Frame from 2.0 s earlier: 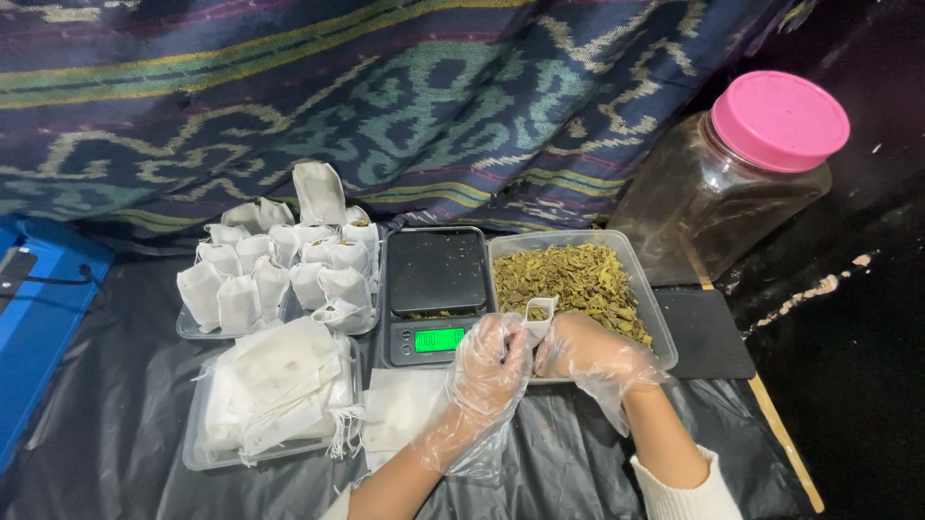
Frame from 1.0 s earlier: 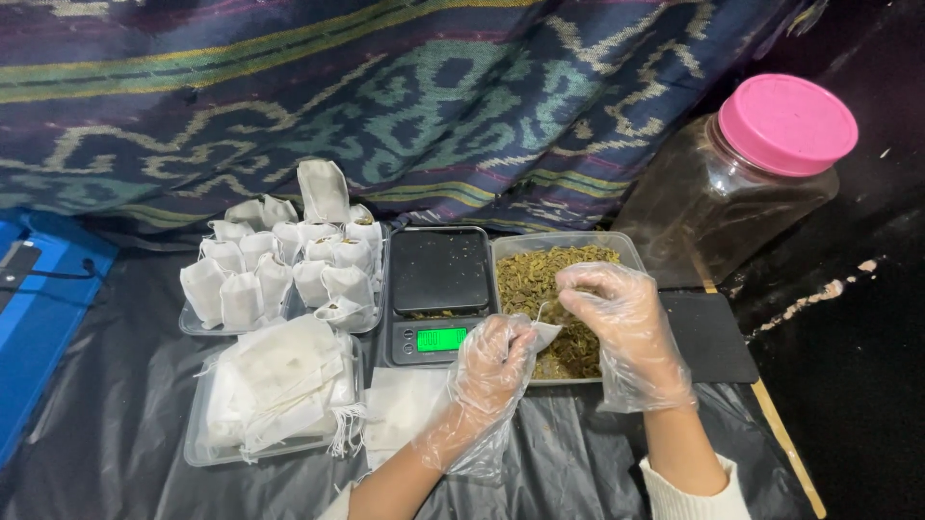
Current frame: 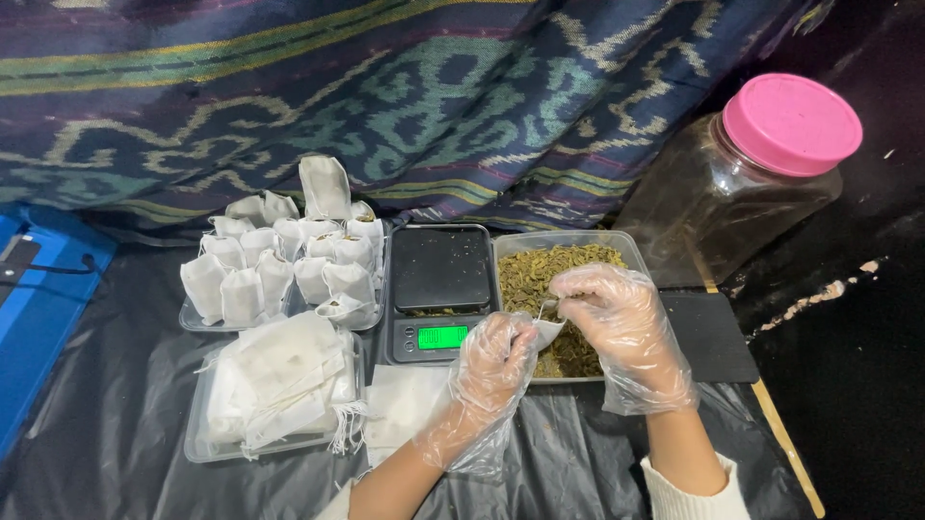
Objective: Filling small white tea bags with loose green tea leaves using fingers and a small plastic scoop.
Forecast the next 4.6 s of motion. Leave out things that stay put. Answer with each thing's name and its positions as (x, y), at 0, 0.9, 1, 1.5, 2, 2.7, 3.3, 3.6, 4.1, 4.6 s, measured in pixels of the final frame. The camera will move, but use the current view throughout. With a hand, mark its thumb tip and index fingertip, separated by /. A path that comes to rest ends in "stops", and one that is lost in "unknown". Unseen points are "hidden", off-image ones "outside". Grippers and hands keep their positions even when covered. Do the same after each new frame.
right hand: (564, 303)/(555, 294) (588, 346)/(572, 350) (597, 351)/(578, 357) (541, 359)/(546, 366) (516, 363)/(515, 360) (517, 370)/(518, 365) (554, 376)/(537, 363) (570, 341)/(559, 324) (558, 309)/(563, 288) (577, 305)/(558, 289)

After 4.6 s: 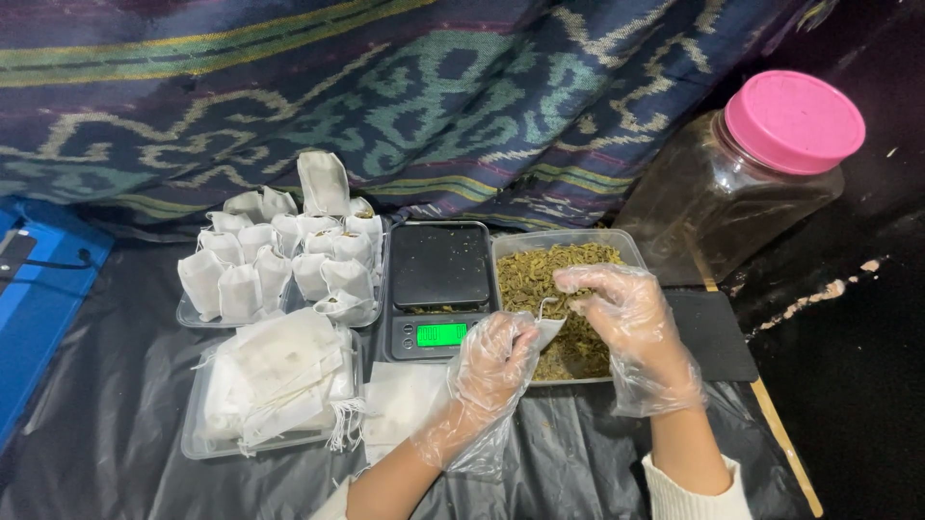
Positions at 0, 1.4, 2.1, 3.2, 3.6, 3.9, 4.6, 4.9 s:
right hand: (577, 303)/(558, 288) (530, 361)/(535, 359) (519, 367)/(519, 357) (570, 328)/(561, 311) (564, 300)/(568, 278) (563, 304)/(566, 280) (582, 301)/(559, 290) (579, 306)/(551, 293)

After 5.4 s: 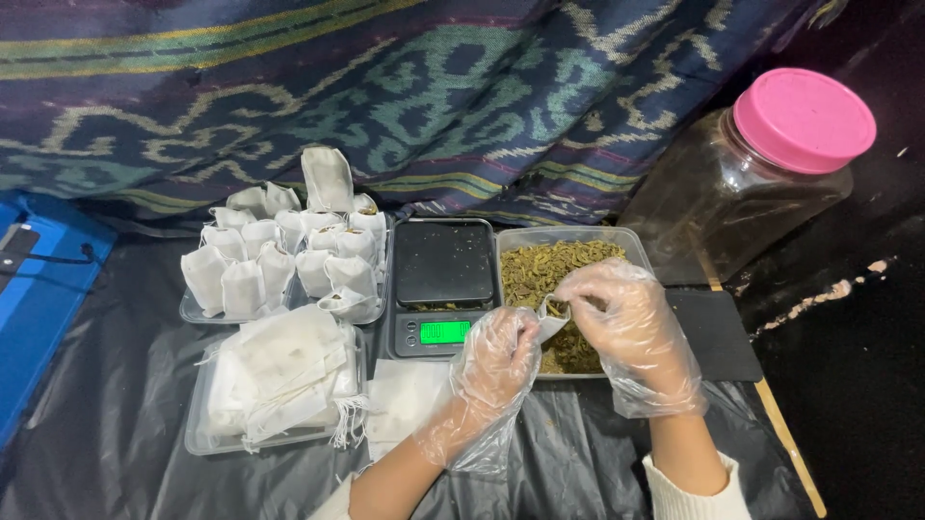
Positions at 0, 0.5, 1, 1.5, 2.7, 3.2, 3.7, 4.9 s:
left hand: (536, 325)/(533, 334) (535, 326)/(533, 335) (535, 326)/(532, 337) (531, 326)/(530, 333) (534, 323)/(532, 332) (529, 323)/(528, 331) (527, 319)/(528, 327) (518, 320)/(525, 324)
right hand: (571, 294)/(560, 298) (589, 302)/(558, 309) (583, 312)/(553, 314) (577, 309)/(551, 300) (570, 314)/(555, 319) (562, 322)/(556, 328) stops

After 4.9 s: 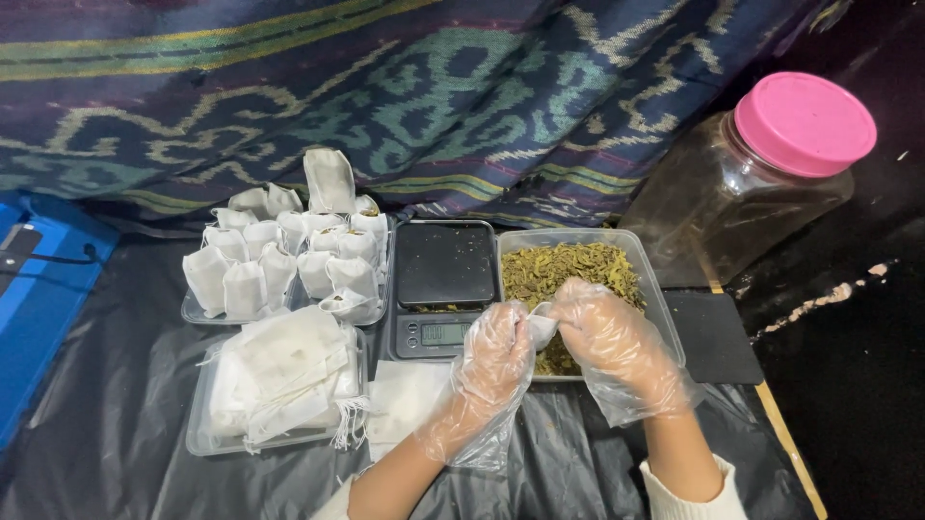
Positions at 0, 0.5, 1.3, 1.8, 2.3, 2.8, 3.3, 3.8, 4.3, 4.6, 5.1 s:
right hand: (555, 321)/(554, 331) (558, 319)/(547, 333) (556, 321)/(557, 321) (544, 319)/(551, 324) (562, 314)/(539, 318) (558, 347)/(556, 358) (530, 361)/(527, 360) (528, 371)/(531, 367) (550, 347)/(547, 341) (570, 292)/(569, 280) (555, 299)/(553, 285)

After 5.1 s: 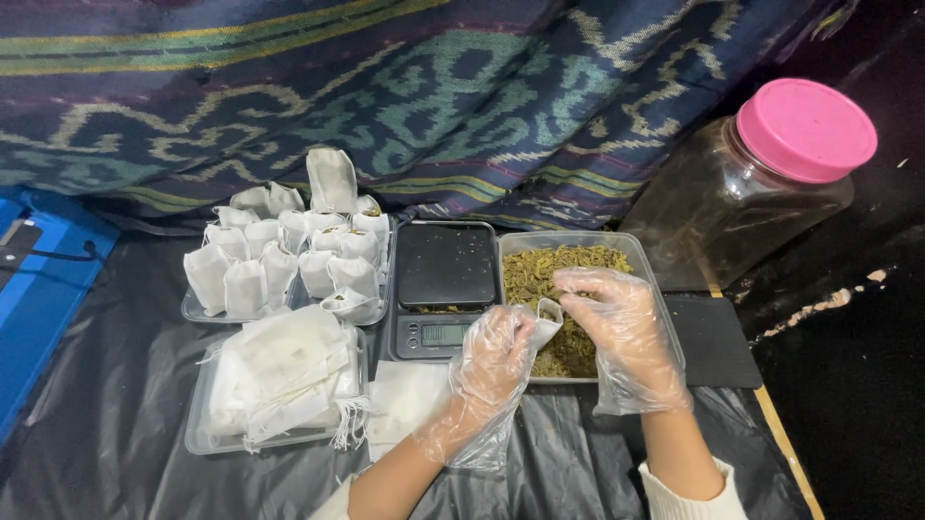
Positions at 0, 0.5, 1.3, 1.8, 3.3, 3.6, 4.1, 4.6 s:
right hand: (558, 301)/(556, 287) (570, 299)/(549, 286) (592, 349)/(594, 358) (537, 366)/(534, 362) (563, 298)/(566, 281) (551, 303)/(556, 282) (575, 300)/(547, 281) (566, 299)/(549, 289)

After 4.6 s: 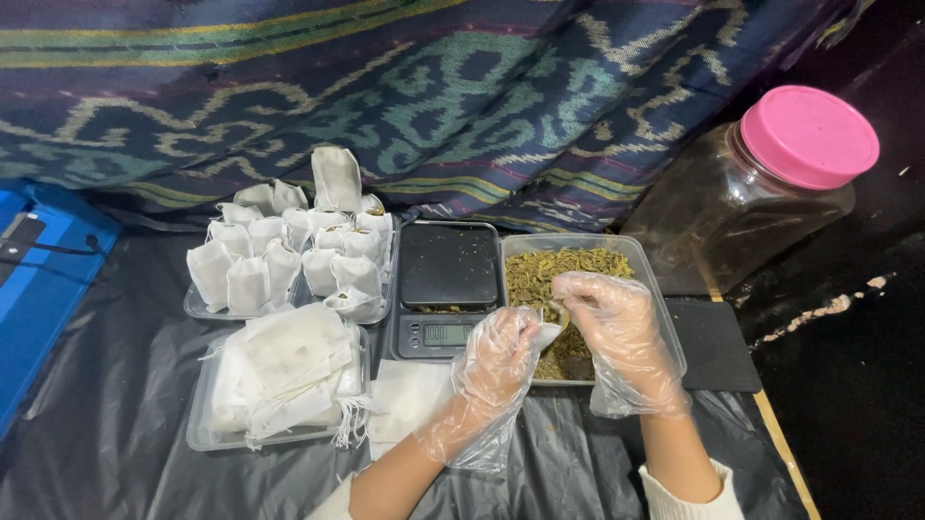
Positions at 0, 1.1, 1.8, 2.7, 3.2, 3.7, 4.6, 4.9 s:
left hand: (538, 326)/(538, 337) (531, 323)/(532, 333) (527, 325)/(529, 332) (537, 326)/(538, 337) (538, 325)/(538, 335) (536, 325)/(538, 335) (522, 341)/(520, 344) (524, 338)/(518, 337)
right hand: (570, 299)/(553, 290) (537, 365)/(530, 360) (520, 376)/(514, 362) (562, 295)/(570, 280) (575, 304)/(555, 292) (569, 307)/(548, 303) (539, 323)/(531, 308) (549, 301)/(538, 297)

